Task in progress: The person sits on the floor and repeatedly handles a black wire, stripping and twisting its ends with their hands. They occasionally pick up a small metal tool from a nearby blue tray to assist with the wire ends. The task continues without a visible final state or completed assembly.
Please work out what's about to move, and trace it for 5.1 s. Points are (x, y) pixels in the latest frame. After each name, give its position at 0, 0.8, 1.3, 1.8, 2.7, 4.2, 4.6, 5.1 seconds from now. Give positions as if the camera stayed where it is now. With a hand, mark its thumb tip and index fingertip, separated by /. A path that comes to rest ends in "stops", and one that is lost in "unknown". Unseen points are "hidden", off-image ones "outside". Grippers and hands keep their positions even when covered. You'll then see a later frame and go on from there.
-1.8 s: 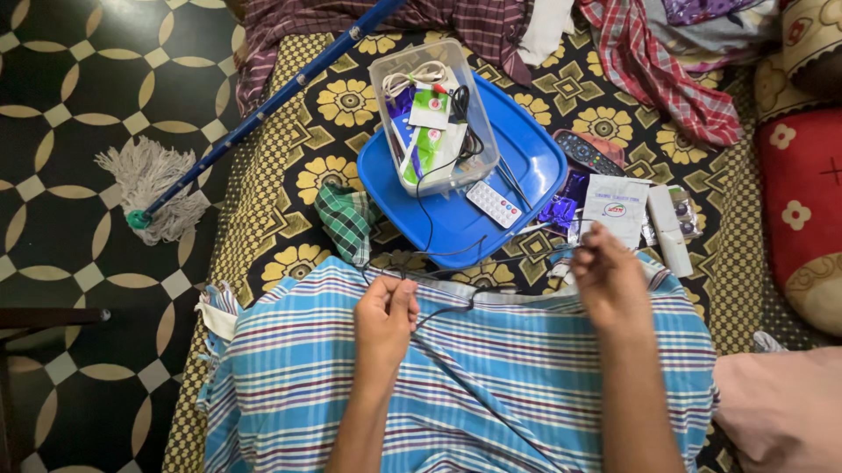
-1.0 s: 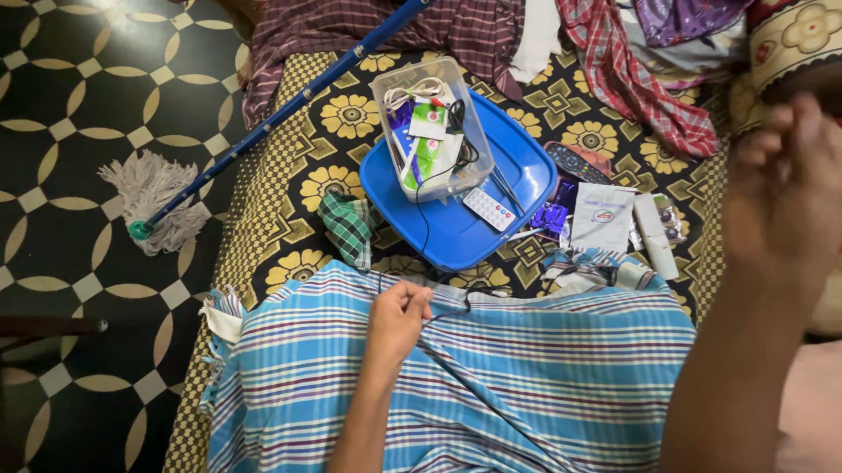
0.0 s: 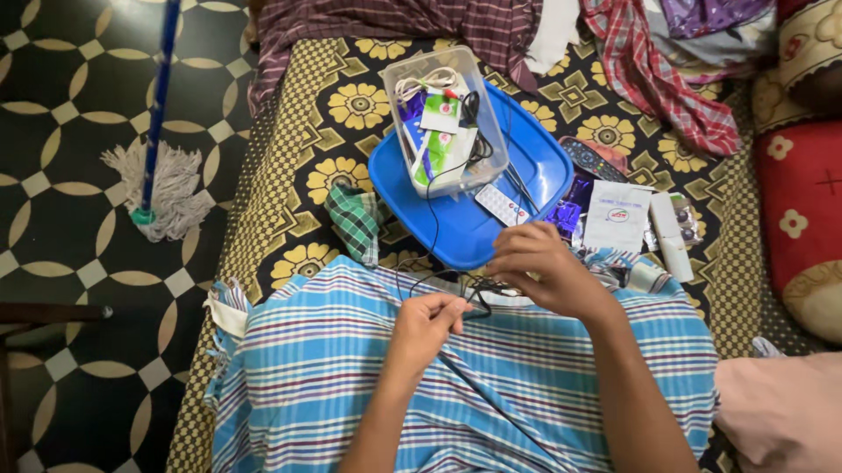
thin black wire: (474, 296) (466, 292) (439, 283) (451, 289) (478, 287) (469, 296) (472, 295) (451, 292)
left hand: (462, 303)/(471, 308) (458, 298)/(465, 300) (435, 282)/(438, 282) (462, 296)/(461, 296) (448, 288)/(449, 295) (455, 295)/(462, 296) (442, 292)/(445, 292) (440, 287)/(442, 287)
right hand: (495, 282)/(486, 272) (467, 273)/(469, 238) (458, 291)/(460, 284) (453, 284)/(454, 267) outside (480, 295)/(475, 294) (489, 269)/(497, 261) (462, 294)/(460, 281)

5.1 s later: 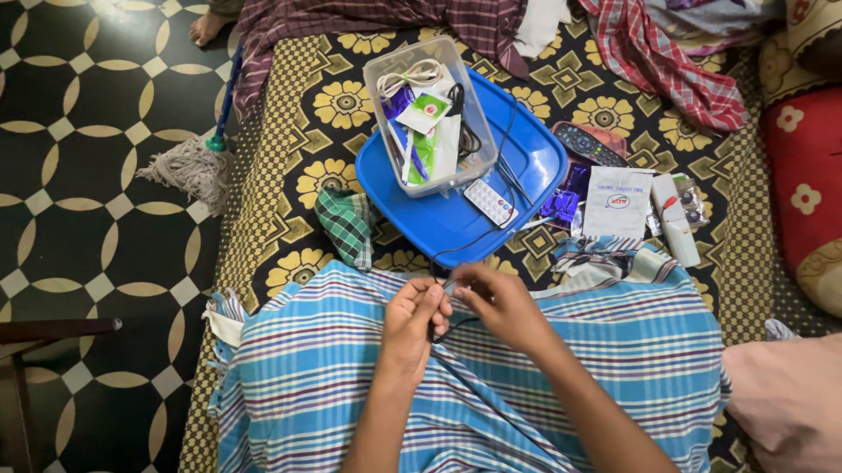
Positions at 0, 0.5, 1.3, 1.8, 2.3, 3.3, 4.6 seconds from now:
thin black wire: (447, 292) (484, 293) (444, 295) (449, 288) (442, 288) (457, 298) (452, 295)
left hand: (436, 287)/(438, 286) (455, 298)/(455, 276) (408, 277)/(413, 272) (418, 283)/(424, 278) (420, 287)/(427, 283) (445, 297)/(452, 300) (448, 290)/(449, 293)
right hand: (458, 293)/(456, 280) (525, 282)/(524, 276) (740, 208)/(749, 189) (696, 119)/(710, 96) (460, 288)/(460, 267) (450, 287)/(455, 279) (464, 280)/(461, 259)

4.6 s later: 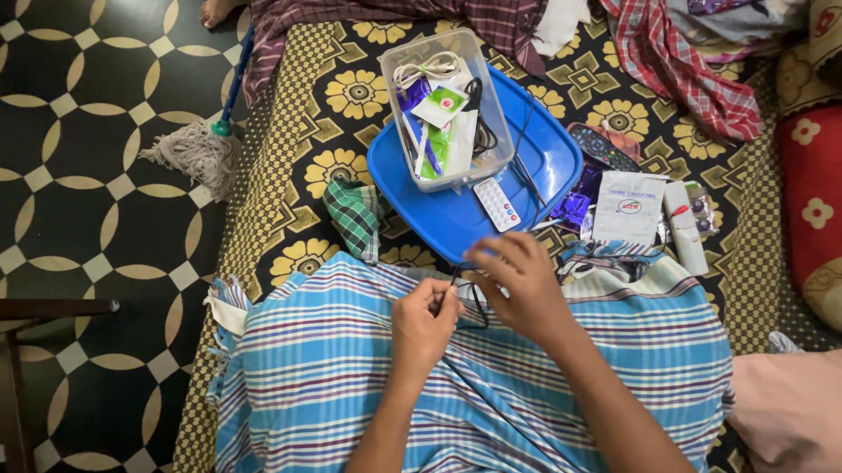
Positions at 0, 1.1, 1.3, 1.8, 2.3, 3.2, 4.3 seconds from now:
left hand: (456, 287)/(457, 290) (453, 286)/(457, 286) (449, 285)/(452, 288) (438, 280)/(441, 286) (434, 279)/(439, 285) (450, 291)/(452, 295) (460, 289)/(456, 283)
right hand: (474, 278)/(473, 257) (477, 291)/(453, 263) (481, 277)/(484, 219) (507, 248)/(509, 240) (466, 284)/(466, 267) (463, 296)/(458, 286) (470, 280)/(465, 285)

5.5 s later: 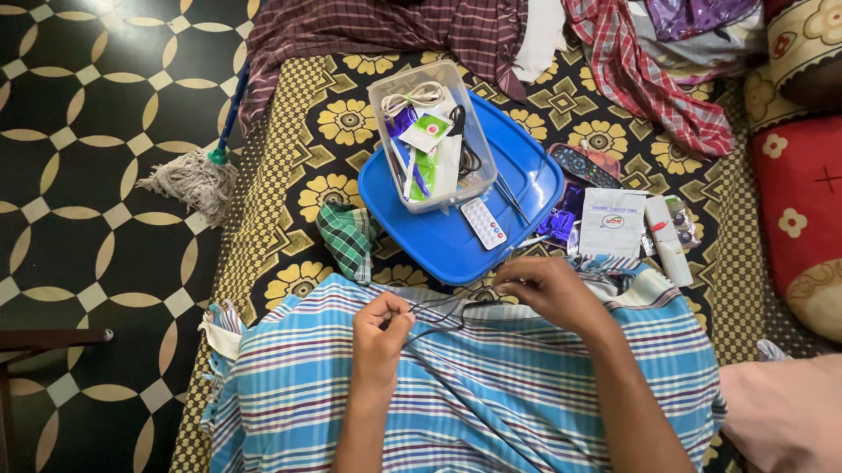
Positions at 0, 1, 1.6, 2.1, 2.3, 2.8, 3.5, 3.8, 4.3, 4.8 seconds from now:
thin black wire: (447, 313) (425, 312) (429, 320) (436, 341) (418, 341) (415, 319) (411, 318) (459, 320) (437, 311) (445, 313)
left hand: (411, 316)/(410, 319) (422, 319)/(418, 325) (421, 320)/(418, 325) (410, 355)/(405, 360) (350, 383)/(345, 387) (331, 320)/(332, 326) (356, 319)/(354, 328) (427, 326)/(426, 331) (421, 322)/(420, 326) (439, 325)/(439, 329)
right hand: (500, 289)/(495, 281) (431, 321)/(438, 301) (429, 327)/(437, 312) (471, 297)/(466, 248) (523, 267)/(533, 215) (597, 218)/(616, 171) (610, 204)/(617, 199) (543, 258)/(545, 255) (447, 332)/(451, 323) (451, 335)/(451, 325)

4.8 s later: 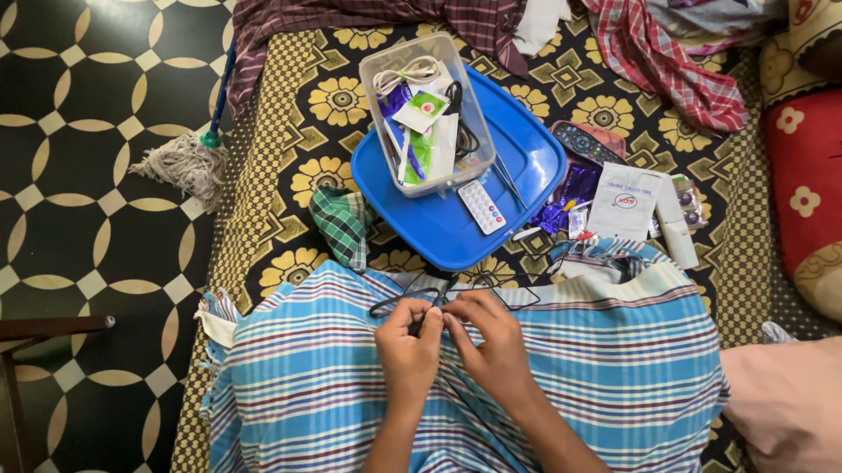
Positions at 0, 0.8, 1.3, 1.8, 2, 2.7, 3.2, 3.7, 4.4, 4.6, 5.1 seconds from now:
thin black wire: (442, 297) (450, 300) (451, 298) (455, 306) (453, 305) (458, 301) (455, 300) (449, 299) (431, 311) (426, 319) (392, 336)
left hand: (436, 309)/(437, 314) (452, 309)/(448, 306) (449, 305)/(456, 310) (454, 311)/(457, 306) (453, 310)/(453, 306) (458, 306)/(456, 307) (450, 303)/(448, 303) (438, 302)/(429, 297) (422, 308)/(414, 304) (426, 322)/(418, 316) (339, 352)/(332, 344)
right hand: (449, 320)/(449, 309) (461, 304)/(453, 310) (458, 309)/(455, 307) (461, 314)/(456, 304) (457, 310)/(452, 306) (465, 303)/(467, 296) (460, 308)/(462, 302) (459, 320)/(456, 301) (445, 328)/(440, 309) (422, 342)/(414, 313) (526, 271)/(574, 187)

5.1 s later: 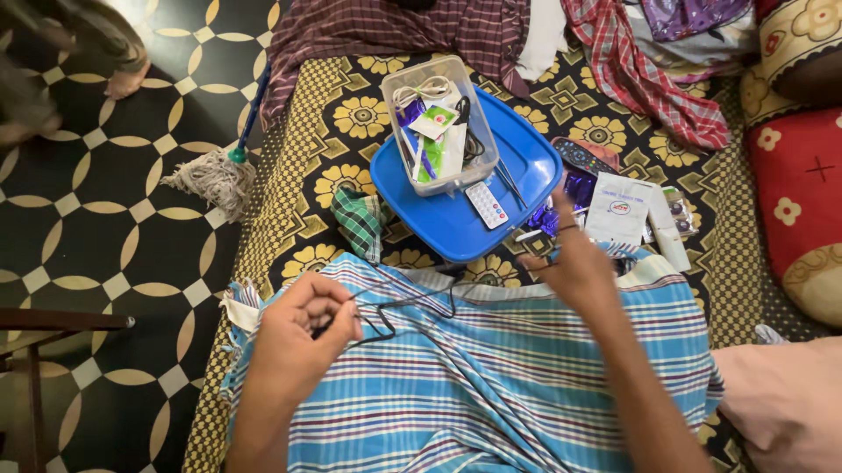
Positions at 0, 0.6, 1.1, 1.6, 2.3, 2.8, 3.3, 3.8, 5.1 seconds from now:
thin black wire: (401, 309) (418, 279) (446, 293) (431, 284) (446, 288) (447, 289) (455, 295) (458, 299) (452, 295)
left hand: (356, 311)/(350, 304) (373, 260)/(371, 252) (411, 265)/(407, 261) (422, 279)/(419, 278) (438, 277)/(443, 278) (447, 285)/(442, 280) (450, 289)/(451, 289) (447, 286)/(449, 286) (445, 279)/(450, 283)
right hand: (522, 264)/(565, 188) (662, 184)/(669, 168) (568, 213)/(571, 195) (432, 299)/(432, 268) (453, 276)/(459, 268) (451, 276)/(457, 269) (457, 280)/(458, 267) (451, 281)/(450, 239) (454, 279)/(450, 270)

